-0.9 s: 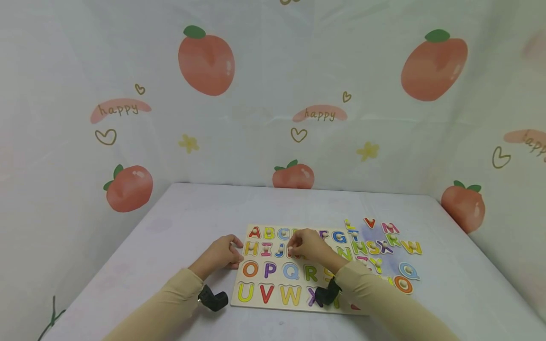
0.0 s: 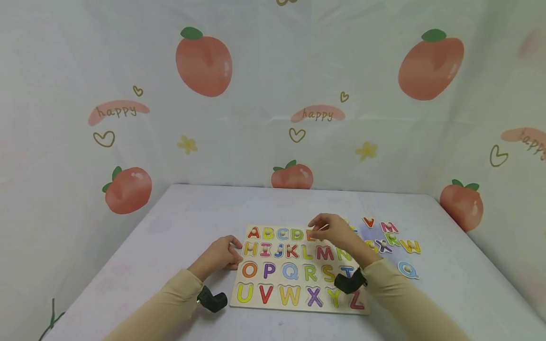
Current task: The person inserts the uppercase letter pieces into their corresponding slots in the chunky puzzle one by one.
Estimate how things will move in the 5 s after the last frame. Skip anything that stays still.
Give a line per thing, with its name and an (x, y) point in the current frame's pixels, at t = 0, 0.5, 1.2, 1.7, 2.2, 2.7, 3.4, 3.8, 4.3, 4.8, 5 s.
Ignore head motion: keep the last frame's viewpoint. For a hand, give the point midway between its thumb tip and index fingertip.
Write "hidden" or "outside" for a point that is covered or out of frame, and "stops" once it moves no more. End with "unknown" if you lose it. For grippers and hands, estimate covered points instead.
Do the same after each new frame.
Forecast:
yellow letter L piece: (348, 224) (348, 224) (348, 224) (349, 225) (347, 218) (314, 233) (306, 251) stops
right hand: (308, 232) (364, 216) (349, 219) (346, 225) (343, 218) (311, 234) (301, 254) (301, 254) (302, 252) (328, 231) (354, 224)

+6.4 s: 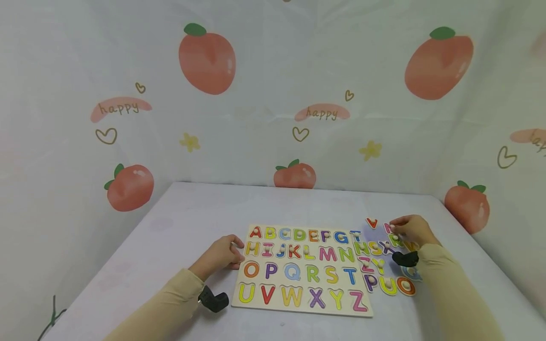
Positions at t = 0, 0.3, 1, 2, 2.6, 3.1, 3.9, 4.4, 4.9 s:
pink letter M piece: (392, 228) (389, 218) (347, 231) (327, 253) stops
right hand: (391, 229) (388, 218) (346, 232) (323, 255) (326, 248) (361, 225) (363, 242) (360, 250) (360, 247)

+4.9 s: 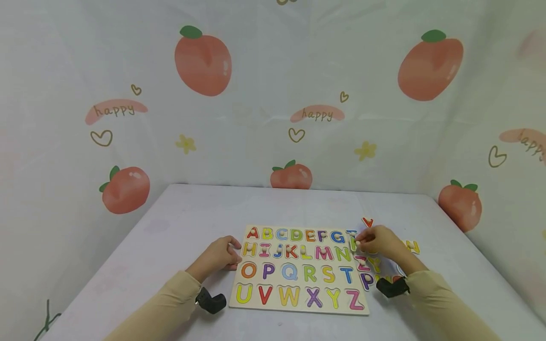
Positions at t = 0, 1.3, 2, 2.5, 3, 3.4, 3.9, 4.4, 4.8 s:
green letter N piece: (355, 244) (342, 253) stops
orange letter O piece: (398, 278) (398, 278) (398, 278) (398, 278) (398, 278) (402, 284) (397, 275) (344, 254) (295, 253)
right hand: (356, 246) (341, 257) (367, 235) (389, 249) (398, 279) (397, 285) (394, 276) (340, 256) (292, 255)

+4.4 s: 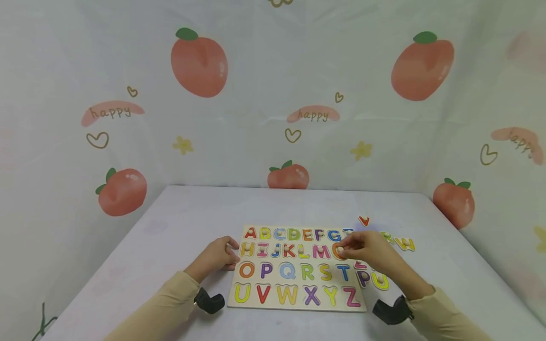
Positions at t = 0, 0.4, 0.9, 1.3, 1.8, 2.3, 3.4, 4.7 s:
orange letter O piece: (340, 251) (293, 252) (255, 264) (246, 269) stops
right hand: (337, 254) (290, 254) (252, 265) (242, 270) (241, 273) (242, 269) (350, 242) (361, 278)

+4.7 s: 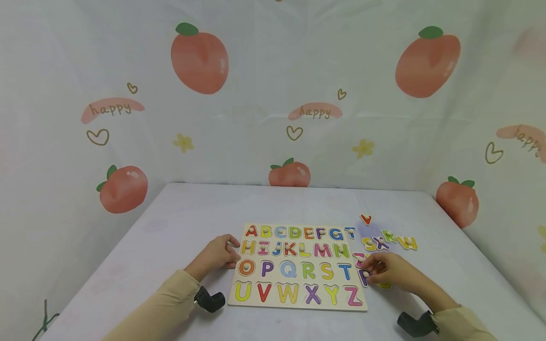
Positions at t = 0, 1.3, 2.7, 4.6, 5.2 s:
purple letter P piece: (364, 277) (311, 250) (265, 268) stops
right hand: (363, 278) (308, 252) (262, 270) (359, 220) (394, 242)

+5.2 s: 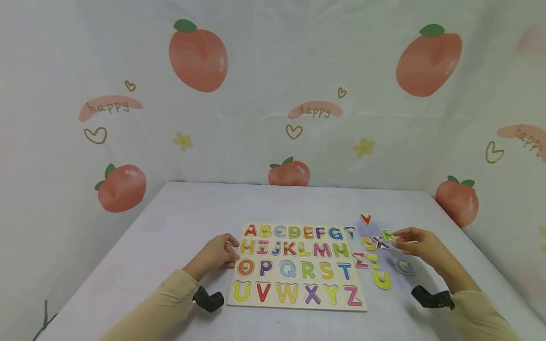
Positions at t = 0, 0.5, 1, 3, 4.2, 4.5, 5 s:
light blue letter Q piece: (404, 266) (404, 266) (404, 263) (287, 268) stops
right hand: (394, 242) (402, 265) (400, 265) (283, 272) (349, 235) (376, 227) (390, 224)

